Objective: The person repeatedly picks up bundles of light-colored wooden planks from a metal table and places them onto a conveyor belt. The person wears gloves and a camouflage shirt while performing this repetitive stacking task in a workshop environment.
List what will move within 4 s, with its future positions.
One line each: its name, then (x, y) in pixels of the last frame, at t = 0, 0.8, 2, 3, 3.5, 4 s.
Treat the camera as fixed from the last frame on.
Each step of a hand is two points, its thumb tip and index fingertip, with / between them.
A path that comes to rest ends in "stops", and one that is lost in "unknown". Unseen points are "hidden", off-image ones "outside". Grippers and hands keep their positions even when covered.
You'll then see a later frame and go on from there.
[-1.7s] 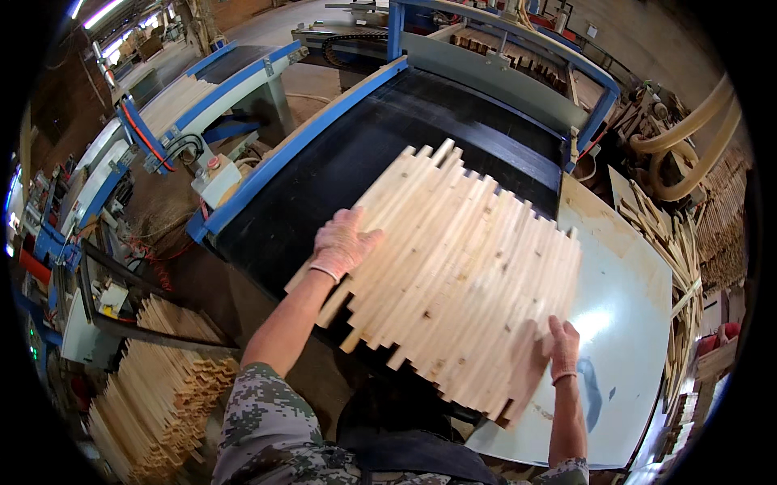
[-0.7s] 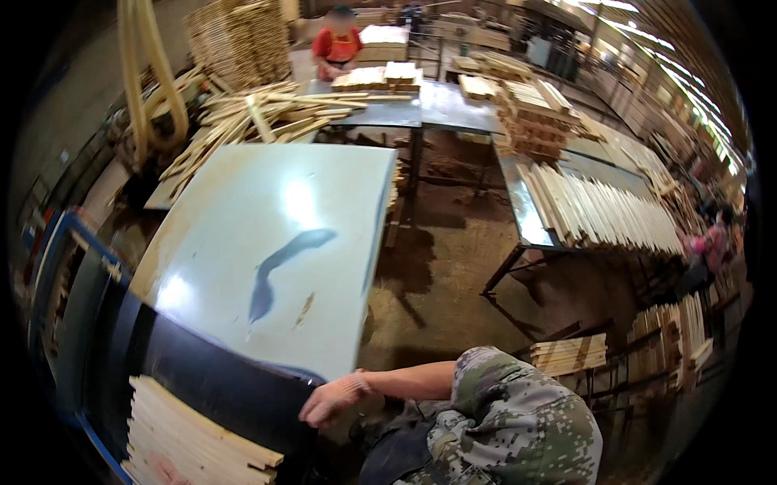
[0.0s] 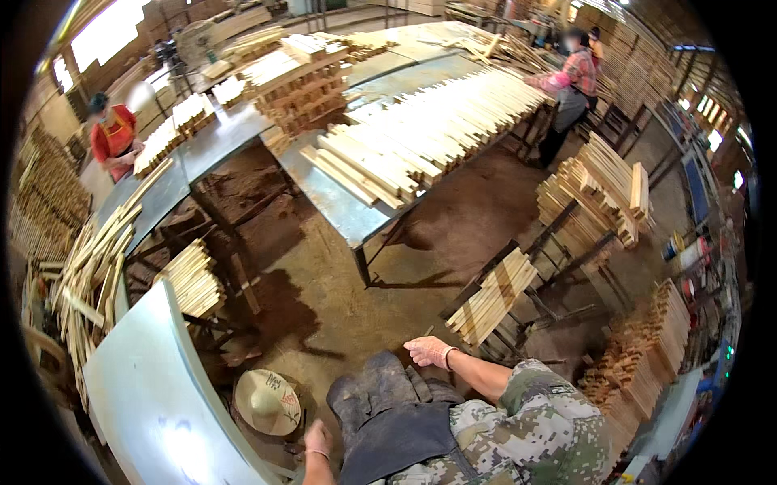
bundle of pale wooden strips: (370, 164) (370, 164) (372, 152) (362, 165) (288, 205) (171, 371)
left hand: (321, 423)/(325, 426) (283, 268)/(280, 275) (320, 191)/(317, 204) (325, 195)/(326, 201) (258, 251)/(254, 251) (190, 441)/(194, 431)
right hand: (407, 344)/(408, 348) (413, 262)/(426, 264) (442, 189)/(447, 189) (418, 170)/(415, 177) (363, 175)/(363, 178) (188, 288)/(187, 292)

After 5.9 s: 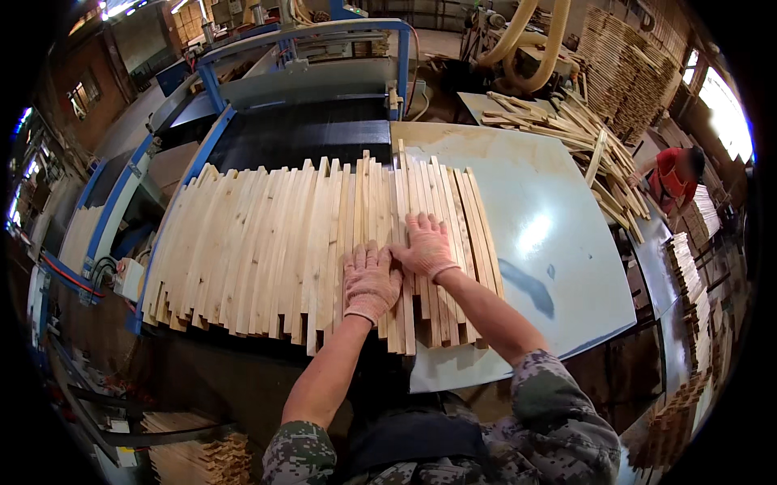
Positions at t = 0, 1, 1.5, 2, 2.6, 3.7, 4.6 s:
bundle of pale wooden strips: (413, 249) (439, 250) (484, 251) (493, 230) (484, 253) (420, 228) hidden
left hand: (397, 271)/(384, 246) (388, 279)/(373, 249) (157, 284)/(133, 270) (141, 282)/(119, 274) (164, 316)/(172, 309) (363, 378)/(358, 377) (484, 379)/(471, 372)
right hand: (399, 242)/(415, 212) (400, 244)/(405, 227) (434, 249)/(435, 219) (446, 249)/(443, 224) (433, 267)/(438, 240) (442, 451)/(442, 452) (461, 473)/(460, 474)

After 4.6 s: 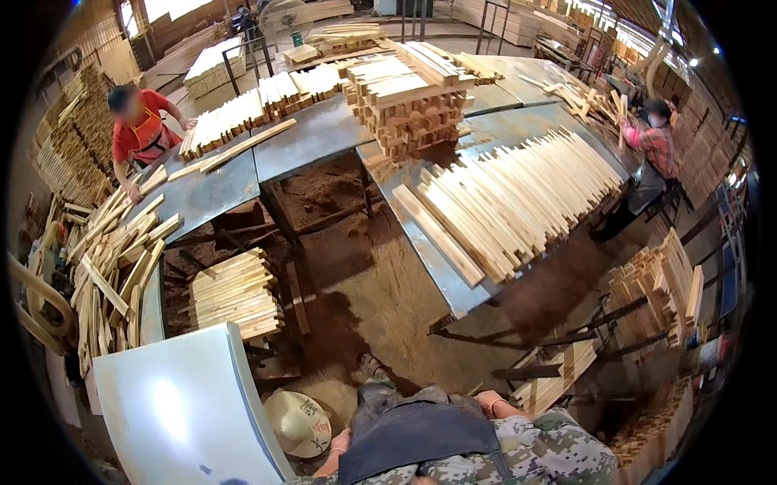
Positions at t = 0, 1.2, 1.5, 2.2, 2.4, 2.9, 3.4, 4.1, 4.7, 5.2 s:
wooden plank with a dark knot: (444, 230) (444, 230) (454, 244) (408, 182) (392, 164) (371, 157) (373, 160) (374, 164) (360, 153) (356, 160)
left hand: (350, 427)/(347, 434) (292, 293)/(289, 298) (288, 250)/(285, 255) (355, 197)/(370, 200) (342, 182)/(358, 194) (327, 177)/(339, 196) (324, 191)/(331, 198) (324, 195)/(326, 197) (311, 182)/(319, 197) (310, 186)/(318, 205)
right hand: (472, 409)/(475, 405) (448, 240)/(436, 250) (465, 248)/(455, 258) (397, 189)/(395, 194) (392, 172)/(392, 174) (366, 164)/(365, 167) (389, 152)/(397, 157) (388, 158)/(387, 166) (374, 150)/(382, 148) (378, 158)/(379, 163)

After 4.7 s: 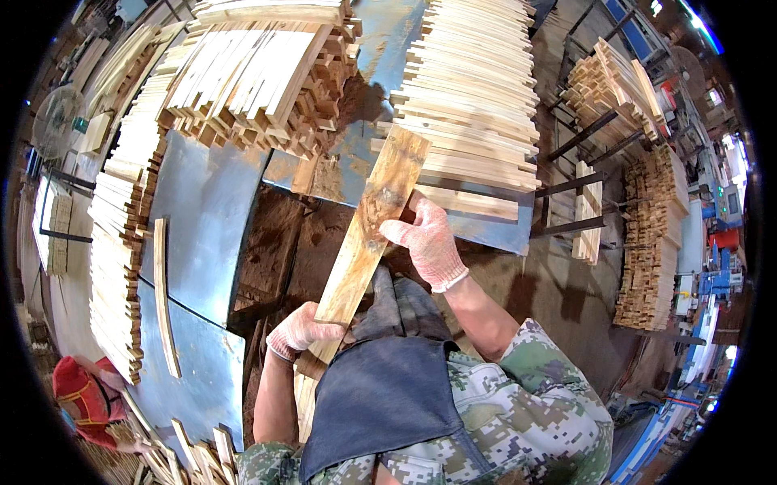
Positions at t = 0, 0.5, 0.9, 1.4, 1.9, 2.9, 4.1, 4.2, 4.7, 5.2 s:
wooden plank with a dark knot: (367, 245) (362, 253) (360, 250) (381, 240) (377, 202) (499, 14) hidden hidden hidden hidden
left hand: (345, 333)/(351, 321) (340, 331)/(351, 321) (342, 326)/(352, 319) (361, 324)/(358, 317) (380, 233)/(392, 241) (397, 186)/(403, 194) (350, 288)/(353, 294) (339, 298)/(343, 303) (249, 316)/(255, 315) (161, 277)/(157, 289)
right hand: (384, 225)/(381, 206) (389, 224)/(393, 226) (387, 223)/(387, 213) (404, 198)/(402, 202) (422, 219)/(408, 223) (512, 40)/(512, 41) (415, 191)/(408, 195) (391, 197)/(384, 201) (258, 250)/(263, 244) (161, 193)/(165, 177)

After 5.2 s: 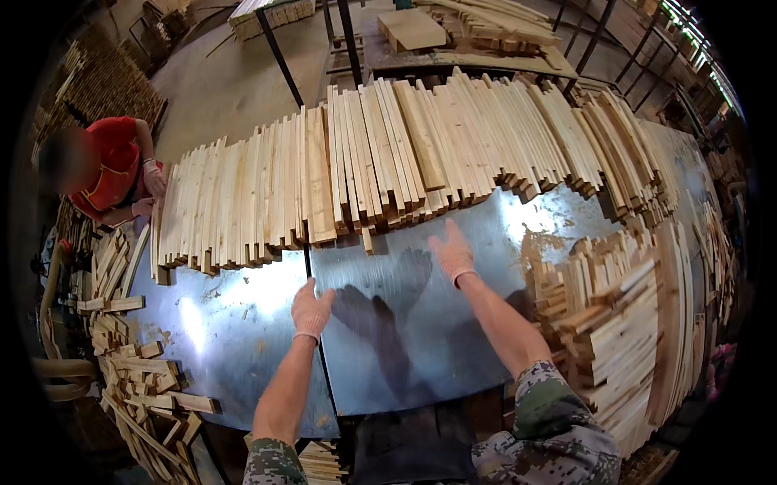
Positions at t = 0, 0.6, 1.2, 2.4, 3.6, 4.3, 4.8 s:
single tan wooden plank: (318, 173) (317, 177) (604, 274) (665, 340) hidden hidden hidden
left hand: (331, 292)/(311, 281) (303, 243)/(306, 243) (447, 402)/(458, 372) (386, 365)/(391, 352) (334, 265)/(312, 258) (320, 248)/(304, 244) (314, 250)/(309, 246)
right hand: (433, 238)/(450, 221) (403, 266)/(412, 255) (576, 350)/(577, 349) (662, 350)/(678, 336) (454, 223)/(474, 205) (441, 218)/(461, 194) (445, 202)/(463, 191)

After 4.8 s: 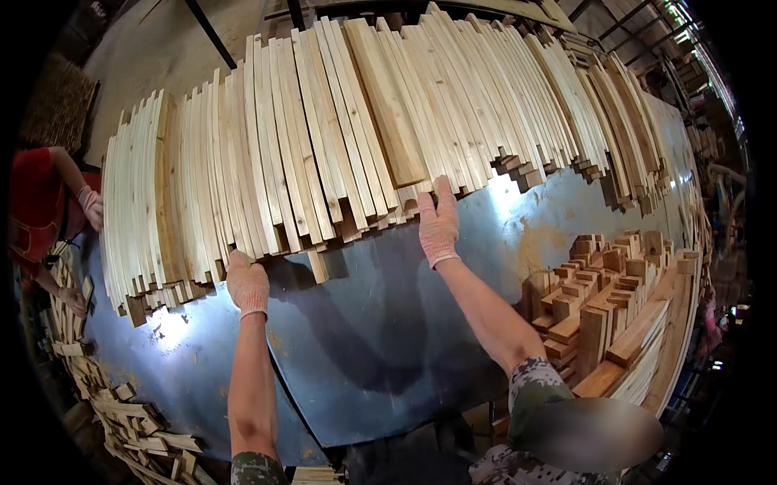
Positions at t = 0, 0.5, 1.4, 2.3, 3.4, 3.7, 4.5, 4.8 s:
thick bundle of pale and tan wooden strips: (328, 143) (328, 203) (360, 323) (390, 447) (382, 473) outside outside outside
left hand: (252, 266)/(244, 260) (272, 324)/(261, 309) (272, 341)/(247, 323) (321, 437)/(307, 412) (341, 476)/(329, 450) outside outside outside
right hand: (419, 197)/(442, 176) (440, 264)/(463, 241) (464, 275)/(466, 255) (482, 396)/(474, 387) (488, 417)/(469, 405) (456, 430)/(438, 418) outside outside

